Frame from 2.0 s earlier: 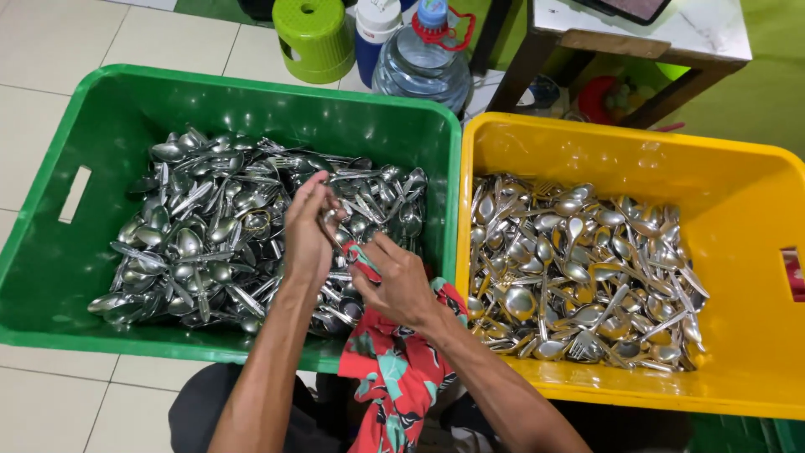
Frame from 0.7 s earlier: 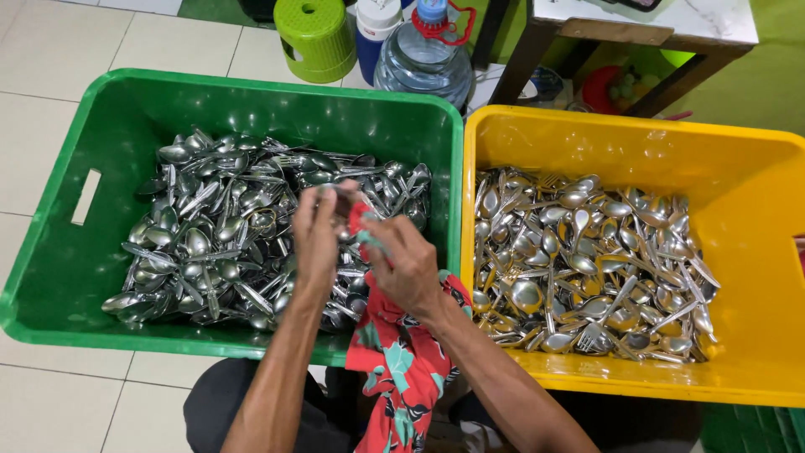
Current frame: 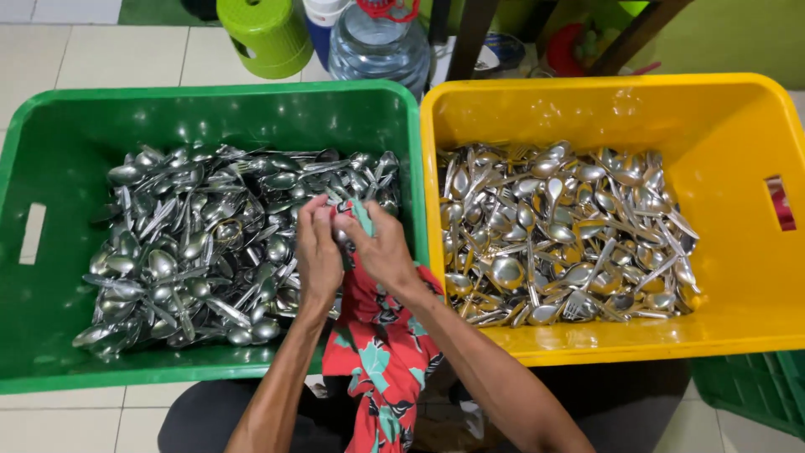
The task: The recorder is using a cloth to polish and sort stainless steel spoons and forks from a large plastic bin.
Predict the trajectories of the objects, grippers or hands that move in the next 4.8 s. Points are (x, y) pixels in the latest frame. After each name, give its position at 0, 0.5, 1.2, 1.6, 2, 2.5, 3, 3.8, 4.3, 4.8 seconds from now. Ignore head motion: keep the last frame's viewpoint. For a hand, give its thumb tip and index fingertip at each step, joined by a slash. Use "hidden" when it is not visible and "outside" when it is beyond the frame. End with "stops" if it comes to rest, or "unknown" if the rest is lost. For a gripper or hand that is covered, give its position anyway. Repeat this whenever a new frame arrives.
steel soup spoon: (340, 229) (554, 229) hidden hidden hidden hidden hidden hidden hidden hidden
short steel soup spoon: hidden hidden hidden hidden hidden (294, 205) (296, 224) (305, 212) (288, 223) (297, 218)
left hand: (321, 207)/(326, 195) (444, 245)/(443, 202) (389, 340)/(401, 332) (280, 294)/(292, 315) (306, 247)/(307, 248) (261, 197)/(263, 189) (288, 223)/(295, 222) (286, 211)/(289, 212) (272, 193)/(275, 193) (261, 181)/(302, 170)
right hand: (333, 220)/(341, 223) (340, 226)/(368, 226) (349, 216)/(358, 241) (342, 224)/(348, 226) (333, 228)/(339, 227) (340, 214)/(342, 211) (324, 219)/(321, 208) (327, 209)/(316, 198) (319, 253)/(331, 260) (331, 224)/(320, 216)

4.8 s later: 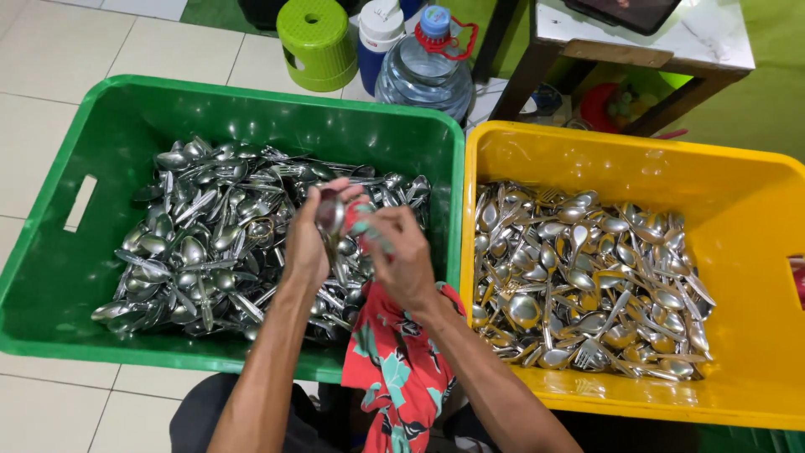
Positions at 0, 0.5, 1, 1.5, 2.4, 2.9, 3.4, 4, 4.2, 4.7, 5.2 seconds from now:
short steel soup spoon: (332, 221) (352, 234) (350, 224) (352, 241) (333, 215) (421, 166) (321, 226) (303, 217) (299, 220) (343, 209) (371, 231)
left hand: (306, 181)/(344, 176) (338, 210)/(366, 212) (335, 200)/(357, 188) (340, 207)/(377, 192) (307, 183)/(314, 164) (419, 254)/(410, 225) (300, 190)/(321, 178) (277, 183)/(296, 166) (272, 186)/(295, 172) (328, 200)/(362, 230) (373, 238)/(358, 198)
right hand: (367, 232)/(358, 223) (362, 231)/(363, 225) (358, 236)/(360, 213) (354, 229)/(353, 210) (340, 258)/(355, 268) (407, 198)/(405, 212) (337, 266)/(355, 281) (327, 271)/(314, 235) (324, 279)/(322, 242) (381, 229)/(375, 212) (384, 213)/(390, 201)

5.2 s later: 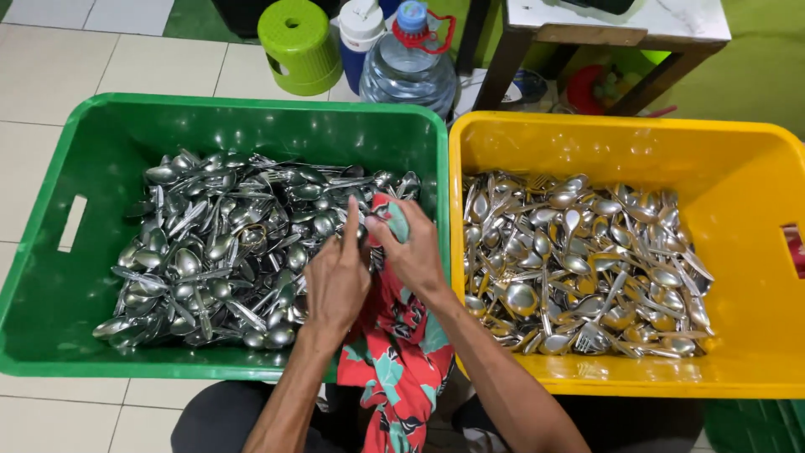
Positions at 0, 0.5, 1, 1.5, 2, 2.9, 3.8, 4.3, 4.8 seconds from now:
red patterned cloth: (395, 346) (394, 346) (392, 357) (390, 364) (394, 363) (393, 334) (394, 358) (392, 365) (395, 357)
short steel soup spoon: (362, 232) (354, 242) (342, 242) (320, 240) (339, 224) (338, 223) (288, 220) (368, 271) (352, 232)
left hand: (364, 238)/(347, 200) (336, 210)/(362, 192) (323, 205)/(349, 188) (292, 196)/(322, 182) (316, 207)/(337, 185) (328, 203)/(334, 183) (264, 199)/(274, 184) (364, 220)/(388, 213) (335, 212)/(342, 182)
right hand: (373, 213)/(379, 201) (370, 227)/(370, 233) (347, 233)/(338, 224) (340, 299)/(334, 305) (344, 236)/(343, 254) (394, 203)/(378, 199) (334, 272)/(324, 260) (373, 226)/(375, 214) (367, 222)/(348, 237)

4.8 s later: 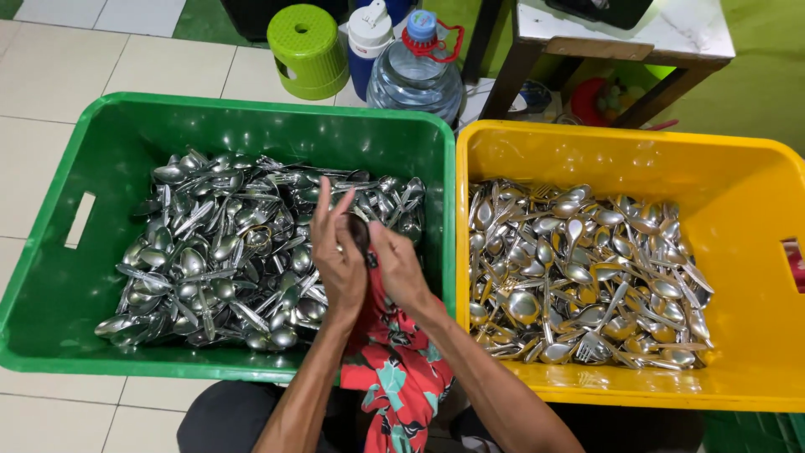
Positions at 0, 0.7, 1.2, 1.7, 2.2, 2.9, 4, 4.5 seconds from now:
red patterned cloth: (398, 362) (395, 366) (371, 379) (376, 384) (378, 374) (386, 377) (391, 355) (395, 367)
short steel soup spoon: (358, 237) (316, 224) hidden hidden hidden hidden hidden hidden
steel tablespoon: hidden hidden hidden hidden hidden (271, 211) (321, 225) (344, 236)
left hand: (342, 217)/(349, 188) (296, 210)/(311, 196) (429, 189)/(426, 163) (291, 265)/(297, 256) (292, 261)/(280, 263) (288, 216)/(280, 216) (315, 243)/(328, 246) (336, 252)/(349, 262)
right hand: (373, 227)/(353, 242) (340, 281)/(334, 272) (339, 284)/(350, 292) (351, 293)/(355, 304) (354, 290)/(362, 294) (351, 267)/(353, 266) (378, 231)/(376, 210) (352, 231)/(344, 218)

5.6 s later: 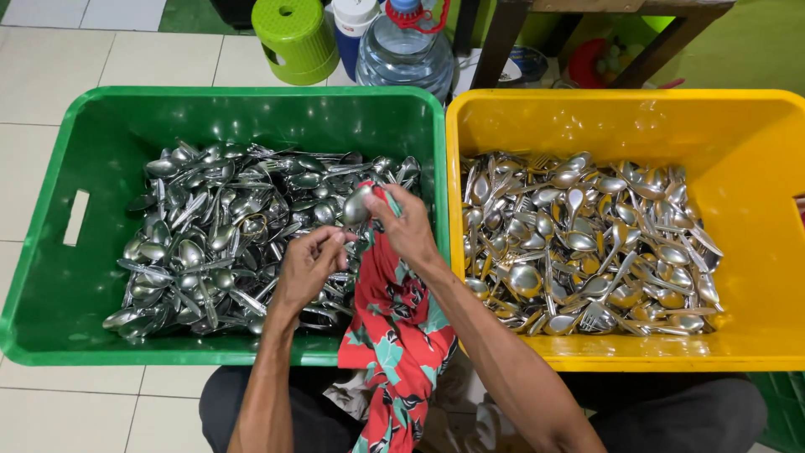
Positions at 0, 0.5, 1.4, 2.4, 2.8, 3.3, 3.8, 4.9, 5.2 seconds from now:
red patterned cloth: (395, 330) (392, 337) (398, 340) (398, 323) (396, 326) (391, 358) (381, 348) (397, 337) (395, 336)
steel tablespoon: (351, 220) (345, 216) (349, 193) (366, 189) (347, 213) hidden hidden hidden hidden
long steel spoon: hidden hidden hidden hidden hidden hidden hidden (311, 244) (314, 224)
left hand: (340, 238)/(355, 241) (328, 237)/(341, 240) (332, 245)/(345, 228) (343, 243)/(353, 230) (332, 235)/(339, 221) (346, 208)/(343, 203) (351, 201)/(348, 206) (297, 229)/(294, 238) (323, 215)/(312, 230)
right hand: (362, 196)/(366, 199) (367, 200)/(356, 180) (356, 222)/(341, 211) (361, 202)/(366, 195) (379, 199)/(378, 204) (355, 308)/(364, 305) (356, 287)/(357, 285) (376, 222)/(370, 218) (361, 237)/(351, 237)

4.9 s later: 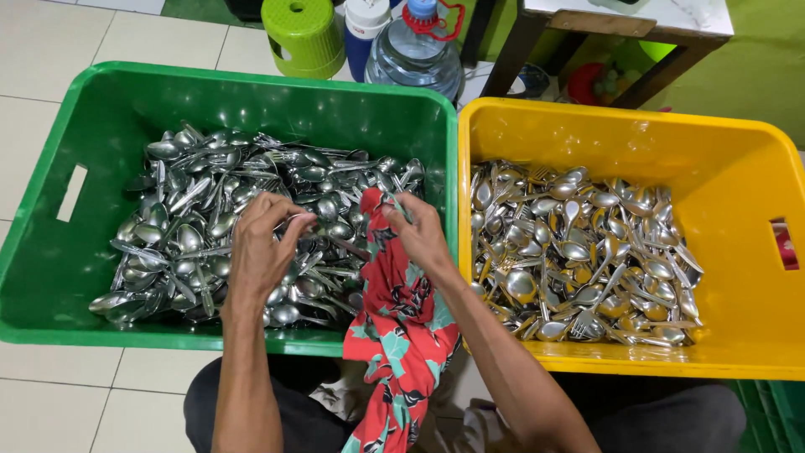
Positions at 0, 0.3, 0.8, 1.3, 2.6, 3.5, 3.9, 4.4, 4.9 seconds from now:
long steel spoon: (321, 230) (325, 210) (292, 201) (391, 157) (374, 193) (367, 197) (375, 211) stops
left hand: (308, 214)/(303, 223) (336, 201)/(323, 216) (310, 188)/(302, 206) (389, 257)/(387, 265) (357, 226)/(367, 239) (355, 227)/(365, 223) (364, 232)/(375, 242) (364, 228)/(367, 230) (368, 226)/(376, 223)
right hand: (385, 214)/(380, 208) (371, 227)/(360, 226) (351, 243)/(347, 251) (396, 200)/(388, 200) (375, 206)/(374, 195) (401, 185)/(396, 167) (396, 192)/(382, 180) (404, 183)/(392, 173) (397, 185)/(397, 176)

